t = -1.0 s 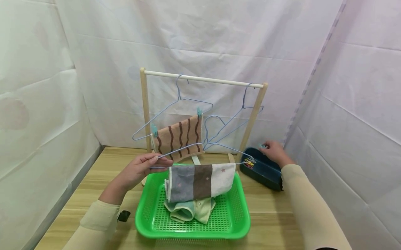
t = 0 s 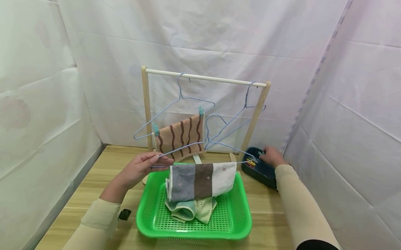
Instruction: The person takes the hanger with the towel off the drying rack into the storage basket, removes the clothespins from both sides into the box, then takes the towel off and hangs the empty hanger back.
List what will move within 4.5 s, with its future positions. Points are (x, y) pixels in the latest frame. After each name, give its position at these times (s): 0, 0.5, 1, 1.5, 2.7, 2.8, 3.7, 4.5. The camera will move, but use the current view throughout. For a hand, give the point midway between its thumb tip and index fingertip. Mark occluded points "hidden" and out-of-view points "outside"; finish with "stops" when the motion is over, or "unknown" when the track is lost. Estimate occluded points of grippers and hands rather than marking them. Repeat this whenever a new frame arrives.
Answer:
teal clothespin: (261, 153) (262, 160) (263, 162) (261, 163) stops
right hand: (263, 156) (266, 163) (266, 167) (265, 168) (265, 160) (264, 157) (259, 138) (204, 170)

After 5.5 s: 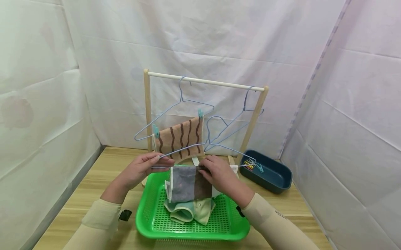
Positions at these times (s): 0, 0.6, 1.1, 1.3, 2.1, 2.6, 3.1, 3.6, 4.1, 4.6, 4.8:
gray, brown and white towel: (201, 183) (201, 183) (202, 183) (201, 182) (198, 176) (198, 174) (200, 173) (202, 173) (204, 174) stops
right hand: (199, 171) (198, 171) (198, 170) (199, 169) (200, 166) (201, 164) (203, 163) (206, 161) (208, 160) (211, 157) (212, 156)

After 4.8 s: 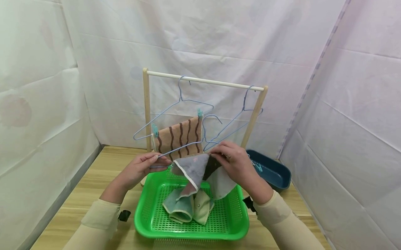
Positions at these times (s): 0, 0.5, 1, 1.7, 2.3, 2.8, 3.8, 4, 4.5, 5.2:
gray, brown and white towel: (206, 172) (206, 170) (207, 169) (210, 168) (212, 167) (214, 168) (216, 176) (214, 180) (210, 187) (210, 194)
right hand: (211, 156) (212, 152) (215, 150) (218, 146) (221, 143) (225, 140) (227, 142) (224, 145) (216, 159) (209, 171)

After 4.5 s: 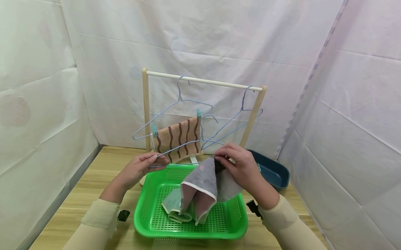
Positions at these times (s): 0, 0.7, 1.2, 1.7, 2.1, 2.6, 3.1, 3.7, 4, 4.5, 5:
blue wire hanger: (201, 143) (200, 143) (201, 143) (200, 143) (201, 143) (200, 143) (201, 143) (194, 132) (188, 124) (176, 118) (184, 113)
gray, brown and white towel: (209, 187) (209, 193) (208, 196) (208, 201) (207, 203) stops
left hand: (160, 160) (160, 160) (160, 160) (159, 160) (159, 160) (158, 160) (158, 160) (151, 153) (143, 149) (130, 144) (140, 136)
right hand: (215, 158) (208, 171) (204, 176) (198, 183) (197, 187) (195, 190) (196, 188) (197, 183) stops

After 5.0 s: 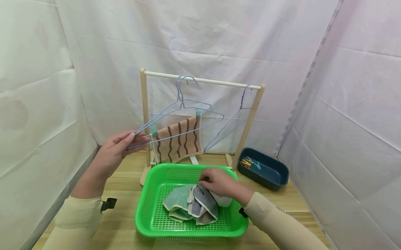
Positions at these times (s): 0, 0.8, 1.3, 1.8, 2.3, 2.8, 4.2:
blue wire hanger: (183, 113) (199, 104) (208, 98) (213, 103) (213, 109) (214, 111) (217, 110)
left hand: (139, 137) (162, 121) (173, 115) (180, 117) (181, 122) (182, 125) (182, 129)

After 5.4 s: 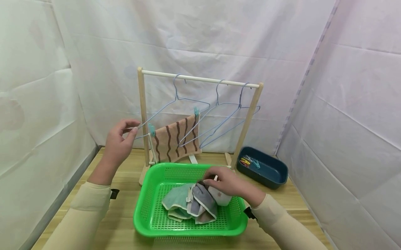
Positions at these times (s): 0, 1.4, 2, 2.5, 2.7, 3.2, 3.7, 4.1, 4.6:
right hand: (203, 183) (217, 181) stops

